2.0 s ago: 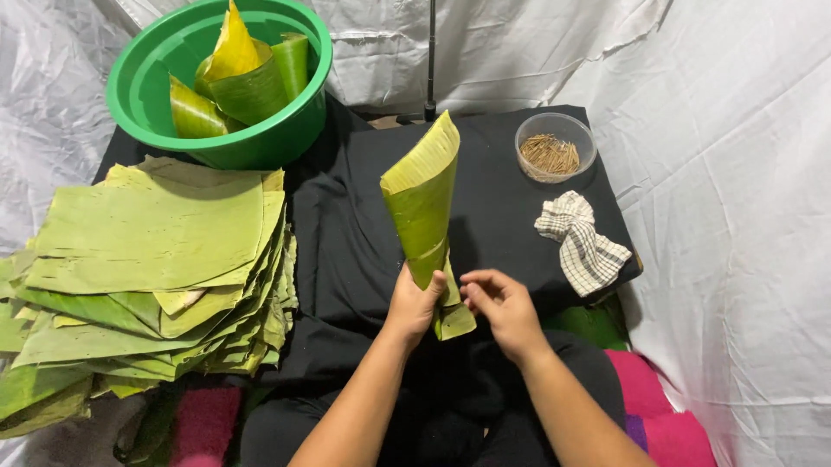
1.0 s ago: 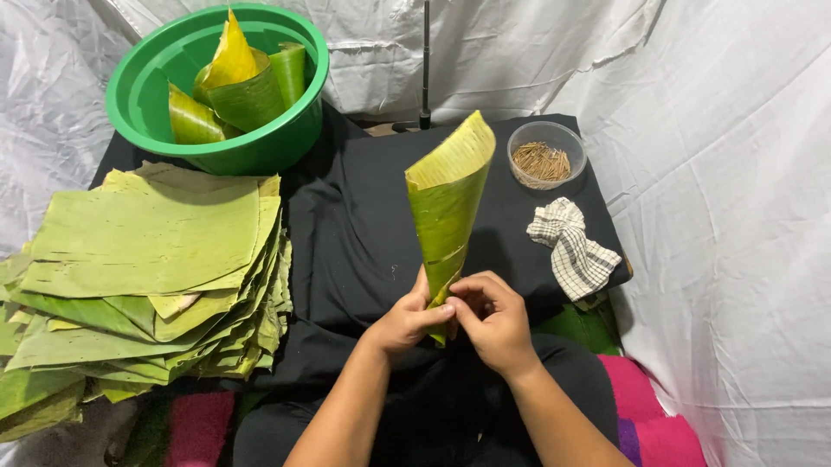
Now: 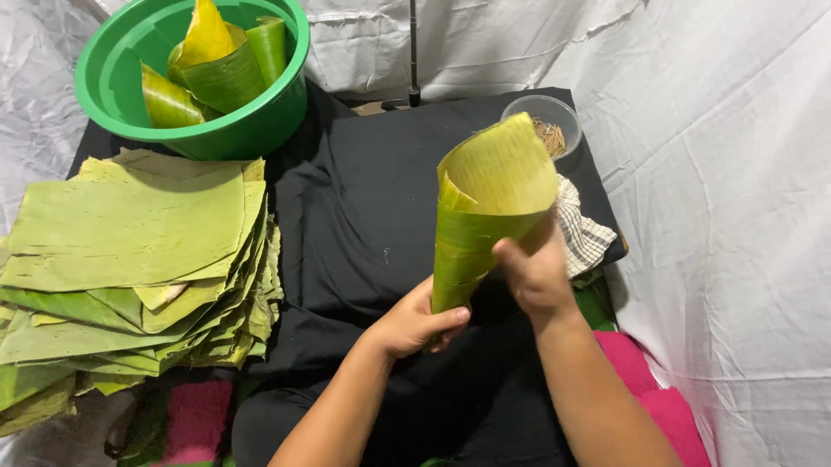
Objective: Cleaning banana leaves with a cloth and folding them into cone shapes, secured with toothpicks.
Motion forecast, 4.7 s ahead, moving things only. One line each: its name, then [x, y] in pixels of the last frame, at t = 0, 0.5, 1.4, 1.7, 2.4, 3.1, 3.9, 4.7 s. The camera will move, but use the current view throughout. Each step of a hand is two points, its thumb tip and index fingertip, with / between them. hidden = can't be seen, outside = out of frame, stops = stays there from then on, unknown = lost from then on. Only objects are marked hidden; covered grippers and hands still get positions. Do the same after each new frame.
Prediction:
green banana leaf cone: [483, 218] [480, 208] [461, 216] [420, 197] [461, 181] [493, 67] [483, 39] [477, 57]
left hand: [467, 313]/[475, 282] [469, 307]/[468, 273] [452, 313]/[466, 274] [423, 256]/[451, 242] [443, 261]/[465, 244] [479, 129]/[501, 129] [468, 79]/[501, 92] [464, 95]/[497, 87]
right hand: [485, 249]/[511, 184] [476, 214]/[469, 213] [467, 204]/[473, 161] [463, 261]/[478, 235] [455, 270]/[451, 271] [508, 141]/[505, 133] [542, 132]/[543, 134] [546, 127]/[546, 131]

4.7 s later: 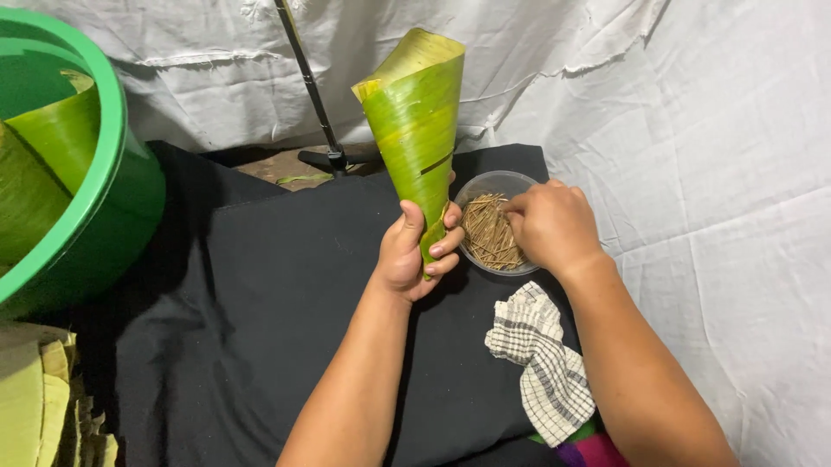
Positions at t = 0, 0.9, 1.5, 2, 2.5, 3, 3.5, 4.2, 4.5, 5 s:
green banana leaf cone: [415, 136] [425, 131] [422, 125] [458, 132] [452, 140] [467, 145] [449, 156] [460, 189] [409, 254] [268, 329]
wooden toothpick: hidden [449, 237] [453, 240] [464, 252] [472, 263] [477, 276] [465, 293] hidden hidden hidden
left hand: [398, 195]/[447, 171] [407, 197]/[466, 189] [411, 201]/[466, 180] [472, 267]/[481, 224] [456, 289]/[481, 240] [453, 296]/[482, 232] [445, 314]/[471, 261] [450, 349]/[467, 301] [418, 400]/[431, 336] [308, 459]/[273, 368]
right hand: [513, 211]/[513, 212] [462, 243]/[456, 242] [451, 240]/[457, 239] [463, 252]/[472, 249] [478, 251]/[482, 263] [481, 267]/[504, 275] [467, 285]/[503, 291] [447, 330]/[480, 312] [400, 359]/[440, 248] [282, 414]/[311, 310]

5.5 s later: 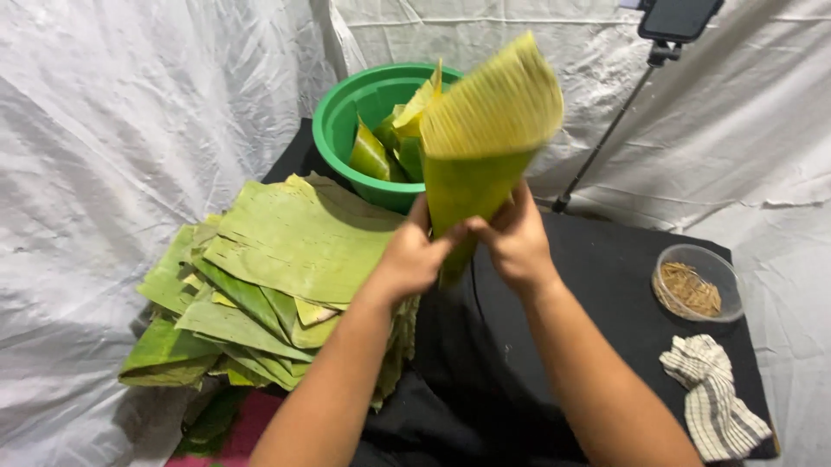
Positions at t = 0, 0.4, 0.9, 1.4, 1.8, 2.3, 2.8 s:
green banana leaf cone: [478, 156] [403, 23] [410, 32] [428, 57] [440, 67] [441, 61] [436, 66]
left hand: [469, 234]/[458, 199] [414, 69]/[391, 38] [421, 76]/[396, 52] [411, 79]/[400, 76] [429, 101]/[417, 122] [429, 113]/[415, 112] [428, 121]/[410, 96]
right hand: [468, 224]/[498, 163] [417, 73]/[421, 16] [424, 81]/[430, 30] [436, 109]/[455, 27] [440, 99]/[457, 73] [441, 102]/[488, 24] [449, 115]/[473, 41]

